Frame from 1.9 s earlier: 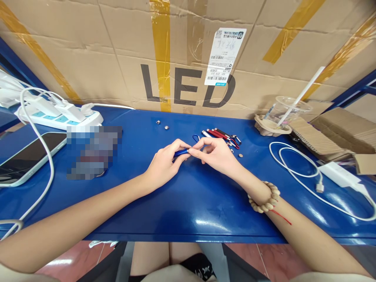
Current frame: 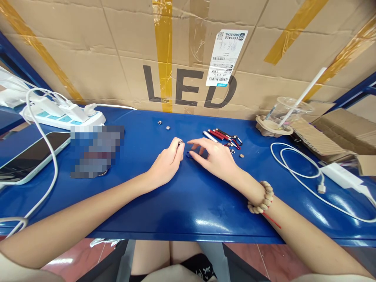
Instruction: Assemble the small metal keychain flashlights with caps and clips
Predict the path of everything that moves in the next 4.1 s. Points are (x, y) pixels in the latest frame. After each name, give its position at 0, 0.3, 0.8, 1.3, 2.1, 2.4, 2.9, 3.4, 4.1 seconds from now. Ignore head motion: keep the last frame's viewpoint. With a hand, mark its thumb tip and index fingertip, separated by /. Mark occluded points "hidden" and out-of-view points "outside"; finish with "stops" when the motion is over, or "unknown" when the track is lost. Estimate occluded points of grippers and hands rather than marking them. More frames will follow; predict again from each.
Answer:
blue metal keychain flashlight: (180, 146) (179, 146) (179, 147) (179, 148) (182, 150) (183, 150) (183, 150) (185, 149) (181, 156)
left hand: (184, 144)/(183, 153) (188, 148)/(187, 156) (189, 149)/(190, 157) (186, 146)/(186, 146) (190, 149)/(192, 149) (189, 150)/(192, 148) (190, 150)/(194, 144) (187, 149)/(194, 151) (187, 154)/(186, 160)
right hand: (191, 152)/(187, 144) (194, 150)/(183, 146) (194, 151)/(185, 148) (194, 146)/(191, 144) (193, 148)/(192, 147) (194, 148)/(193, 146) (193, 146)/(193, 145) (190, 152)/(191, 152) (185, 157)/(194, 159)

